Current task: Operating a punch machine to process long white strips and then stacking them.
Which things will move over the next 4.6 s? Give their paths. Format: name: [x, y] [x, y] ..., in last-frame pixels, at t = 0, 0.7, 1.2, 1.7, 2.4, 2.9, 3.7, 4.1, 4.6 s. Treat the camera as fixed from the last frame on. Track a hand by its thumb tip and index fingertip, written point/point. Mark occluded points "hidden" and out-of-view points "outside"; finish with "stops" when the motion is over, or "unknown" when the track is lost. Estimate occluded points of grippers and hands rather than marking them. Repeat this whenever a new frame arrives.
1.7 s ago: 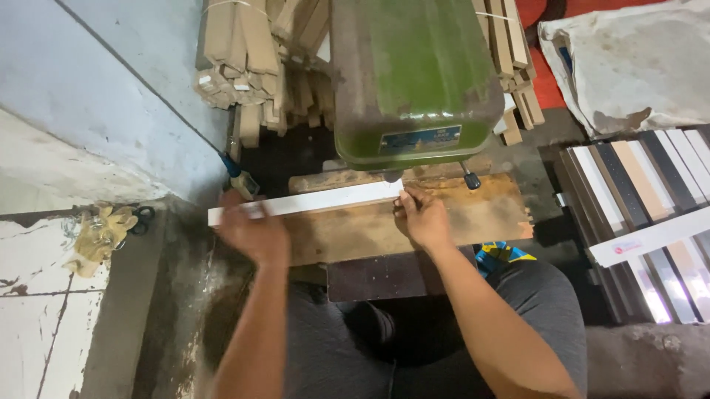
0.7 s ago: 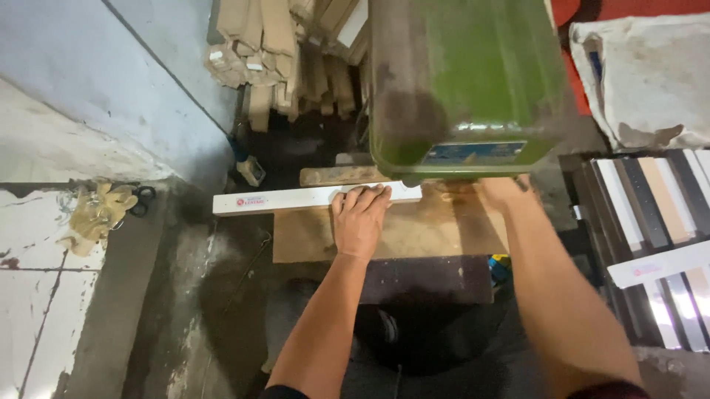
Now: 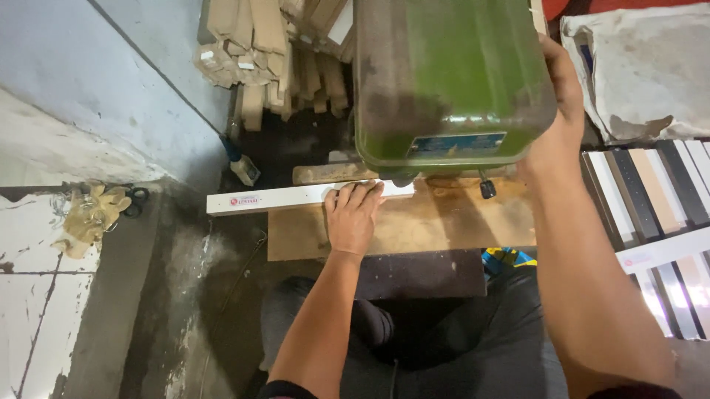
white-faced wooden strips with label: [311, 195] [311, 193] [312, 192] [314, 192] [311, 193] [312, 193] [449, 202] [464, 190] [466, 189]
machine lever with black knob: [544, 61] [514, 164] [526, 158] [552, 66] [495, 182] [492, 178] [492, 178] [492, 178] [494, 184]
left hand: [376, 198]/[381, 186] [386, 197]/[381, 183] [386, 198]/[381, 186] [371, 201]/[383, 185] [385, 197]/[383, 184] [232, 185]/[194, 186] [364, 210]/[352, 193] [379, 203]/[376, 182] [381, 200]/[380, 182]
right hand: [522, 68]/[523, 43] [517, 193]/[519, 165] [524, 166]/[526, 151] [523, 65]/[528, 52] [482, 201]/[470, 199] [421, 189]/[416, 195] [555, 196]/[566, 201] [562, 185]/[572, 183] [506, 188]/[499, 184]

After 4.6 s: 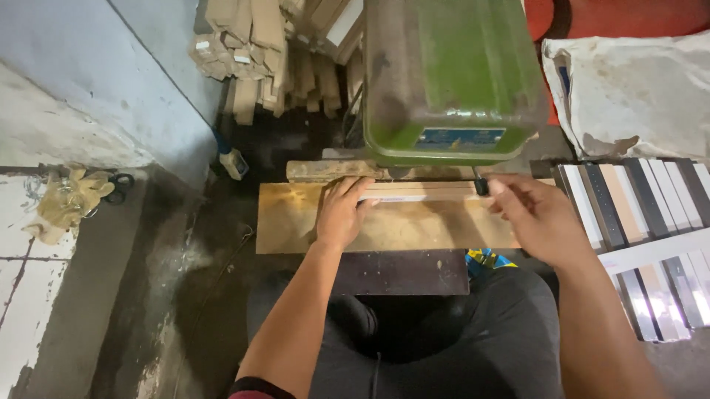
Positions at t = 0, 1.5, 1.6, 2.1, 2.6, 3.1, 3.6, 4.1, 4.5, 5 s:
white-faced wooden strips with label: [455, 191] [457, 189] [458, 186] [456, 184] [457, 183] [458, 183] [455, 183] [376, 209] [325, 193] [327, 193]
machine lever with black knob: [483, 186] [483, 186] [483, 186] [484, 187] [496, 177] [468, 178] [481, 184] stops
left hand: [373, 198]/[372, 180] [367, 195]/[366, 180] [366, 193]/[367, 180] [345, 204]/[367, 177] [363, 195]/[365, 180] [367, 194]/[366, 180] [365, 193]/[366, 179] [287, 218]/[283, 198] [288, 199]/[283, 179] [384, 194]/[377, 180]
right hand: [495, 188]/[488, 185] [447, 207]/[448, 178] [445, 203]/[447, 174] [496, 173]/[473, 192] [463, 181]/[458, 186] [482, 189]/[470, 189] [533, 188]/[528, 175] [464, 231]/[466, 206] [403, 203]/[415, 181] [409, 202]/[427, 184]

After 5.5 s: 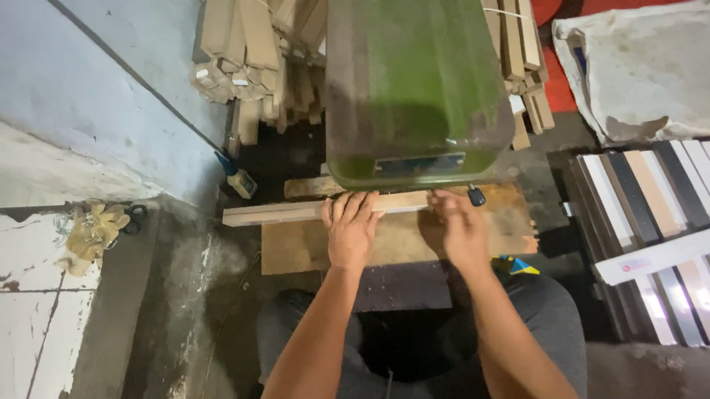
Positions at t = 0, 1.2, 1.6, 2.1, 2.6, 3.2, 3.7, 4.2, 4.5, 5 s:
white-faced wooden strips with label: [326, 208] [326, 210] [324, 204] [325, 202] [324, 203] [332, 203] [350, 253] outside hidden hidden
left hand: [381, 210]/[373, 196] [377, 208]/[373, 195] [378, 206]/[374, 192] [376, 206]/[372, 201] [377, 202]/[375, 191] [340, 212]/[339, 192] [344, 254]/[352, 234] [538, 393]/[568, 393] unknown
right hand: [448, 199]/[435, 195] [480, 197]/[471, 208] [481, 195]/[470, 214] [452, 175]/[457, 188] [463, 179]/[462, 174] [422, 215]/[435, 187] [433, 285]/[440, 240] outside unknown

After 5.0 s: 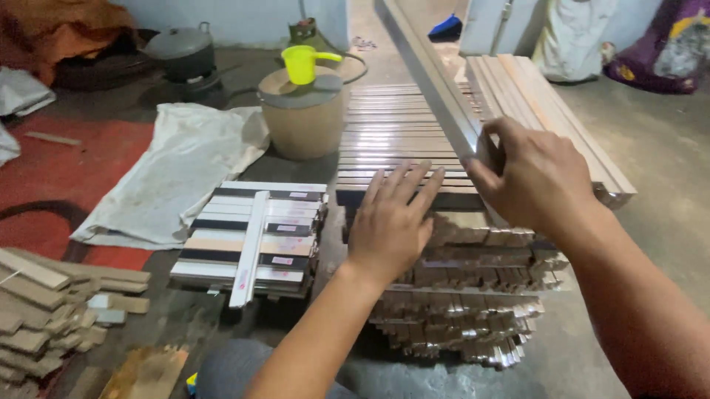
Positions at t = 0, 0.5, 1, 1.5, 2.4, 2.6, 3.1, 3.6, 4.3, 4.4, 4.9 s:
white-faced wooden strips with label: [444, 94] [478, 118] [475, 111] [462, 116] hidden hidden hidden hidden hidden hidden hidden
white-faced wooden strips with label: [251, 246] [251, 246] [251, 246] [251, 246] [255, 242] [258, 244] [246, 249] [199, 341] outside outside outside
left hand: [430, 218]/[441, 172] [442, 209]/[469, 175] [446, 207]/[462, 189] [432, 186]/[439, 161] [226, 296]/[234, 300] [236, 297]/[239, 299] [222, 297]/[223, 298] outside outside outside outside
right hand: [469, 157]/[485, 140] [490, 148]/[496, 127] [493, 140]/[492, 132] [469, 154]/[479, 137] [254, 285]/[264, 286] [245, 282]/[260, 285] [224, 287]/[238, 297] [215, 275]/[218, 266] [115, 385]/[132, 371] [120, 383]/[138, 367] [118, 381]/[128, 374]

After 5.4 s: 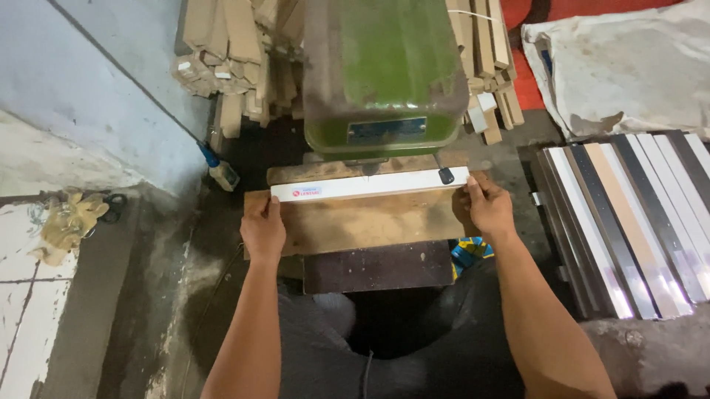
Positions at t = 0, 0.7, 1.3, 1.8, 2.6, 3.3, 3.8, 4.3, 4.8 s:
machine lever with black knob: [446, 175] [446, 175] [443, 174] [447, 168] [454, 154] [466, 138] [480, 66] [455, 150] [450, 175]
left hand: [275, 197]/[272, 199] [275, 200]/[268, 201] [356, 197]/[351, 184] [353, 196]/[352, 183] [353, 196]/[351, 184] [350, 198]/[353, 185] [339, 201]/[351, 184] [350, 198]/[353, 184] [299, 188]/[294, 183]
right hand: [475, 182]/[467, 187] [467, 180]/[466, 181] [453, 180]/[448, 195] [404, 74]/[398, 80] [469, 168]/[460, 152] [469, 145]/[467, 130] [468, 77]/[467, 65] [459, 138]/[439, 148] [472, 182]/[470, 186]

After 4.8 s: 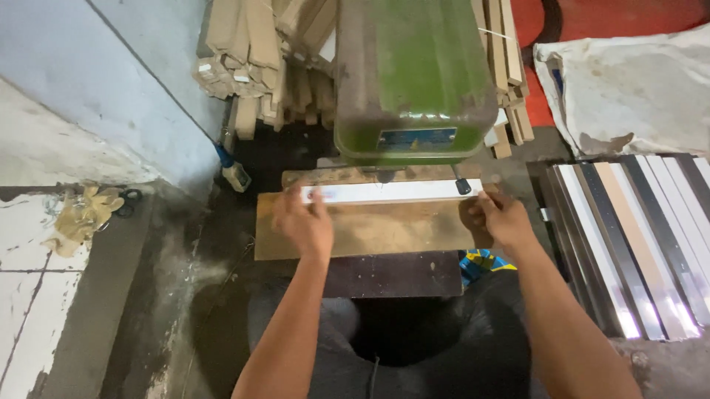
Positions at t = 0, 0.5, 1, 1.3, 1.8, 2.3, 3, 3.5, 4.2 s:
white-faced wooden strips with label: [386, 192] [394, 191] [426, 190] stops
machine lever with black knob: [463, 186] [463, 186] [463, 186] [463, 186] [463, 186] [449, 180] [497, 66] [476, 164] [505, 99]
left hand: [312, 192]/[306, 186] [296, 201]/[295, 206] [326, 195]/[328, 197] [326, 193]/[333, 197] [322, 194]/[316, 192] [367, 208]/[369, 193] [367, 217]/[369, 193] stops
right hand: [482, 194]/[480, 197] [490, 192]/[486, 195] [525, 190]/[521, 193] [524, 191]/[519, 192] [536, 187]/[541, 183] [454, 188]/[450, 207] [488, 59]/[475, 64] [484, 184]/[479, 162] [501, 103]/[500, 105]

